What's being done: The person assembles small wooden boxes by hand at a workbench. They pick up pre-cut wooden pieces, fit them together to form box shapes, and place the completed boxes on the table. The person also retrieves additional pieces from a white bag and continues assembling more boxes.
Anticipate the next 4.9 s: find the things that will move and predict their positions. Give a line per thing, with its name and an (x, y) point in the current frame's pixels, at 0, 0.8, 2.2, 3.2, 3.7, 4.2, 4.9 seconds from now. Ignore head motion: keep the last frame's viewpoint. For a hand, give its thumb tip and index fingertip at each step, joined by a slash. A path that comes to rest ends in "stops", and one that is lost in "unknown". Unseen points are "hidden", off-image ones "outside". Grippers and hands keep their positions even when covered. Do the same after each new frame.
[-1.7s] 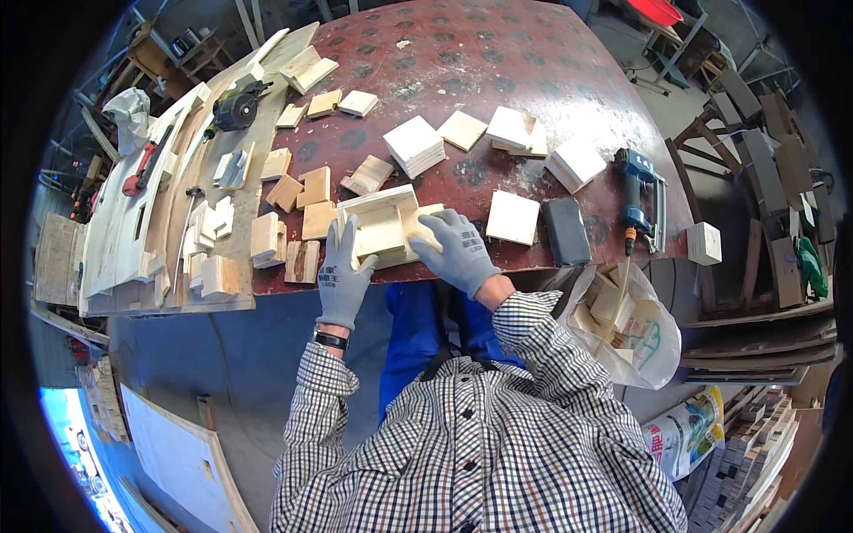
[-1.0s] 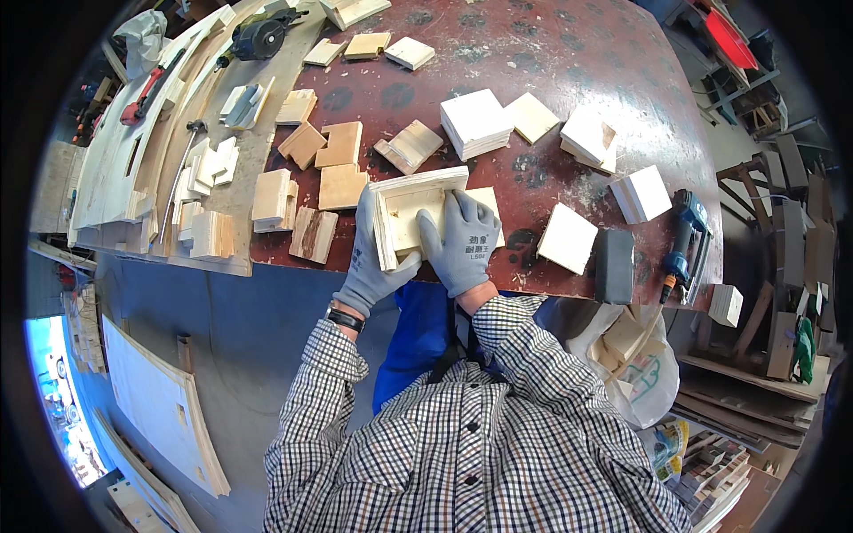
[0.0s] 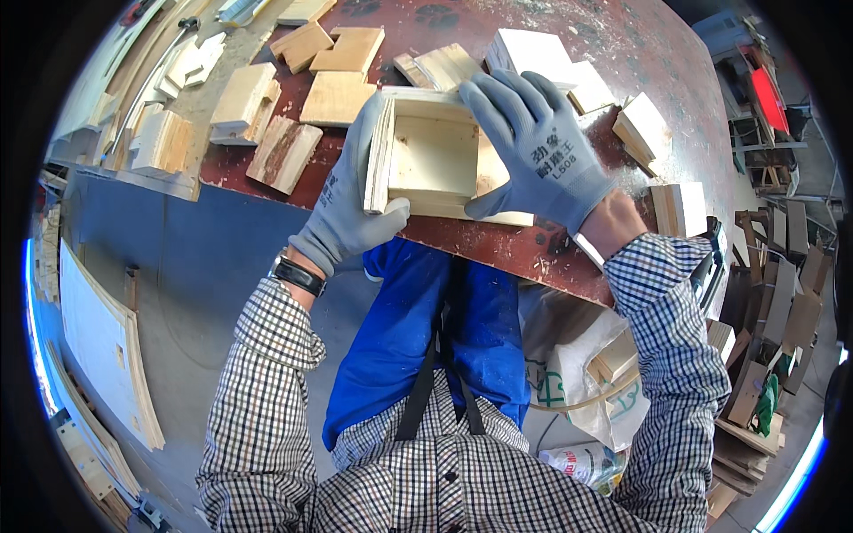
three-sided wooden corner jig: (420, 153) (423, 170) (484, 379) (475, 384) (473, 386) (448, 367) (398, 301)
stack of plywood squares: (435, 160) (428, 166) (485, 374) (479, 379) (491, 382) (467, 357) (582, 372)
left hand: (396, 206)/(377, 102) (383, 189)/(369, 120) (473, 417)/(452, 334) (455, 417)/(439, 347) (469, 412)/(446, 342) (434, 390)/(424, 343) (377, 300)/(389, 281)
right hand: (473, 208)/(464, 91) (464, 191)/(397, 93) (485, 378)/(546, 342) (461, 399)/(515, 342) (471, 415)/(517, 347) (460, 393)/(495, 363) (609, 403)/(595, 377)

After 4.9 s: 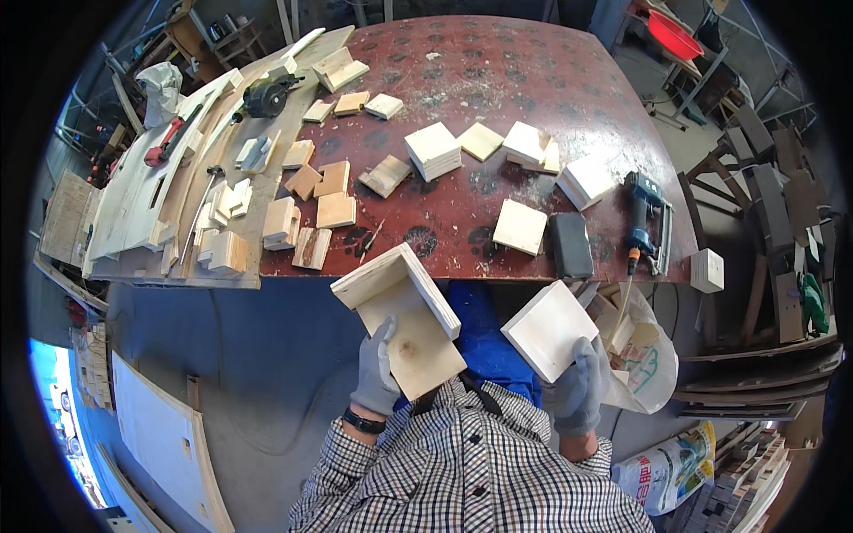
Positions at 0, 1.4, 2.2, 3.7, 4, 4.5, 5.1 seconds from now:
three-sided wooden corner jig: (404, 320) (419, 216) stops
stack of plywood squares: (549, 330) (495, 263) (496, 291) (463, 288) (464, 288) (480, 285) (448, 275)
left hand: (392, 325)/(400, 317) (425, 270)/(449, 224) (485, 326)/(467, 278) (467, 356)/(438, 273) (469, 355)/(442, 272) (483, 350)/(447, 280) (412, 304)/(438, 280)
right hand: (583, 346)/(566, 333) (518, 298)/(549, 233) (517, 317)/(507, 306) (519, 313)/(503, 280) (520, 314)/(505, 282) (535, 335)/(531, 248) (466, 358)/(508, 259)

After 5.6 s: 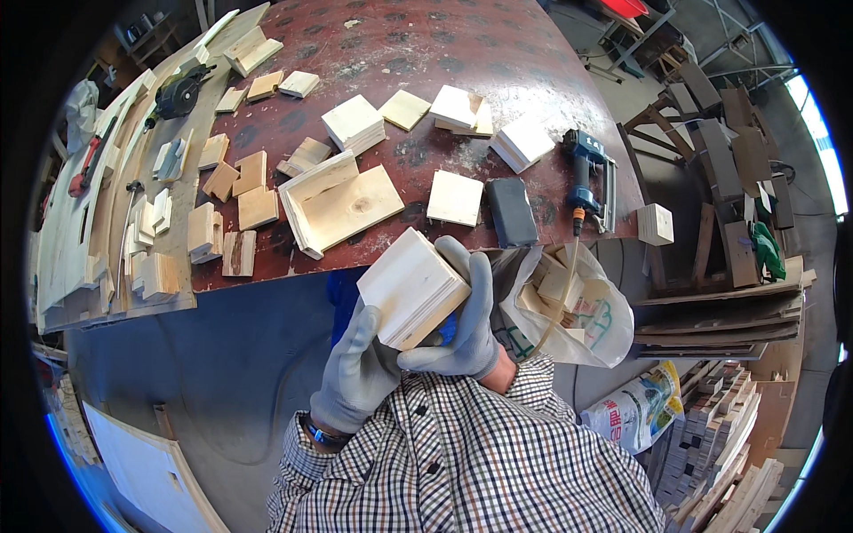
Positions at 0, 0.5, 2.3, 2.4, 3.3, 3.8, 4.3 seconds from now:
stack of plywood squares: (412, 288) (392, 292) (430, 306) (430, 306) (481, 286) (471, 260) (467, 208)
left hand: (358, 297)/(406, 282) (363, 298)/(414, 281) (384, 324)/(425, 306) (383, 324)/(426, 307) (323, 306)/(356, 296) (321, 309)/(357, 300) unknown
right hand: (395, 371)/(452, 246) (380, 345)/(435, 242) (392, 367)/(463, 239) (393, 367)/(464, 240) (526, 268)/(474, 251) (498, 239)/(466, 238) (502, 190)/(466, 183)

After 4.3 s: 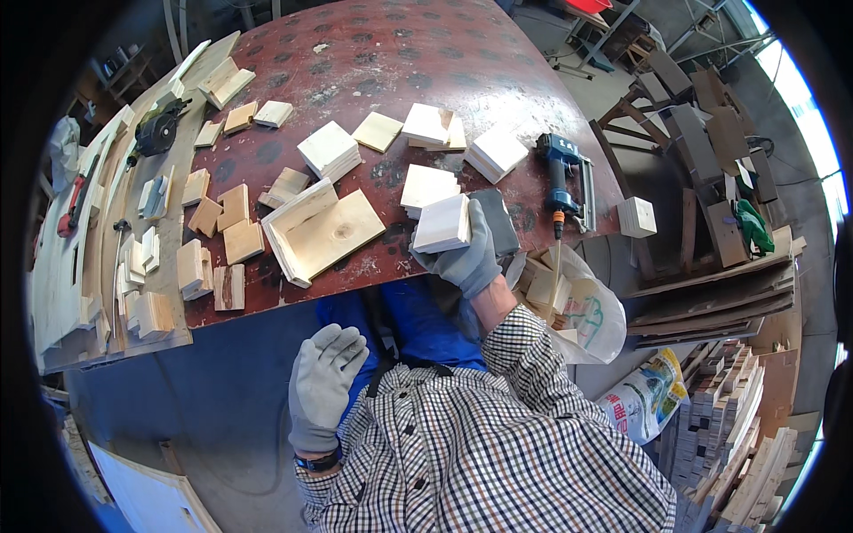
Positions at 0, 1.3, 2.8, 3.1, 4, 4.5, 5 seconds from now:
stack of plywood squares: (443, 224) (426, 172) stops
thick square wooden block: (428, 185) (430, 288) (386, 332) (435, 315) (389, 358) (397, 237) (314, 237)
right hand: (476, 202)/(440, 198) (480, 226)/(383, 244) (435, 257)/(339, 285) (480, 268)/(401, 281) (418, 323)/(380, 303) (414, 218)/(398, 204) (305, 230)/(344, 192)

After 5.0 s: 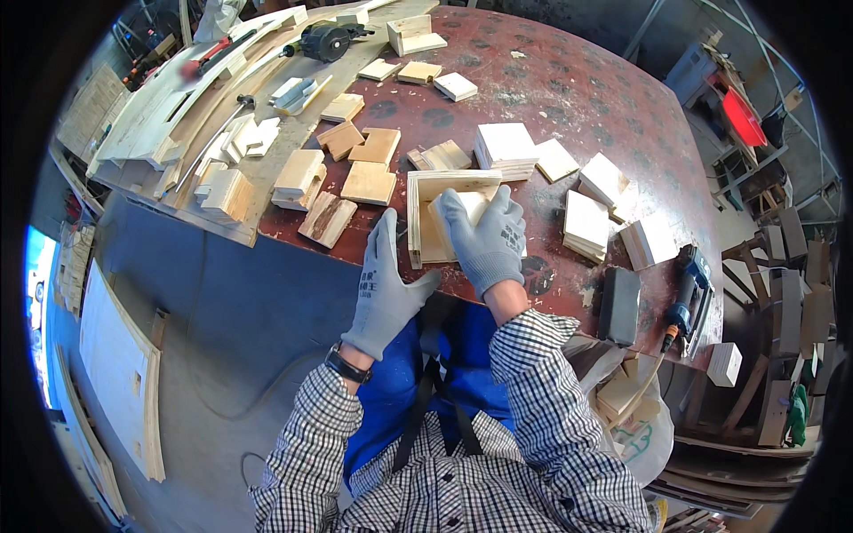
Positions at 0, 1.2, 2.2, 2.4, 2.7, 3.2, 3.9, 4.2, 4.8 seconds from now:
three-sided wooden corner jig: (440, 211) (460, 207) (475, 212) (483, 218) (458, 210) (462, 216) (467, 214) (443, 203) (449, 201)
pale plywood square: hidden hidden hidden hidden hidden (590, 213) (597, 214) (480, 211) (460, 225)
left hand: (435, 276)/(393, 214) (446, 247)/(414, 211) (460, 246)/(427, 206) (462, 252)/(430, 208) (446, 250)/(417, 205) (447, 255)/(414, 209) stops
right hand: (450, 208)/(503, 197) (459, 251)/(487, 204) unknown

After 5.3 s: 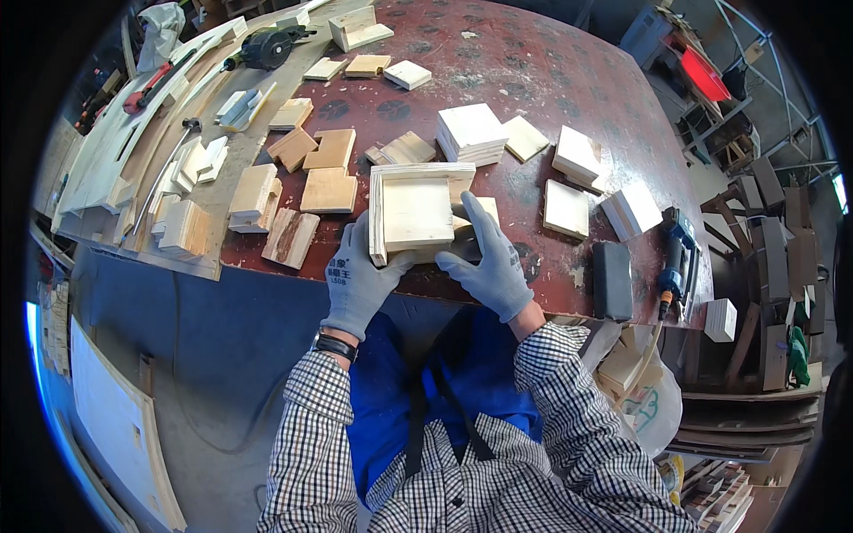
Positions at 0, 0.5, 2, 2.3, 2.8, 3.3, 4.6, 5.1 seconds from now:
three-sided wooden corner jig: (420, 207) (416, 209) (434, 213) (401, 199) (411, 202) (429, 215) (407, 208) (436, 215)
stack of plywood squares: (565, 211) (565, 211) (565, 211) (565, 211) (565, 211) (565, 207) (410, 199) (419, 201)
pale plywood square: (566, 208) (566, 208) (578, 193) (427, 204) (410, 203) (412, 206) hidden hidden
right hand: (441, 257)/(467, 194) (444, 258)/(452, 204) (554, 219)/(593, 195) (414, 252)/(457, 193) (417, 245)/(435, 195) (544, 222)/(585, 206) (412, 236)/(423, 193) (492, 202)/(510, 158)

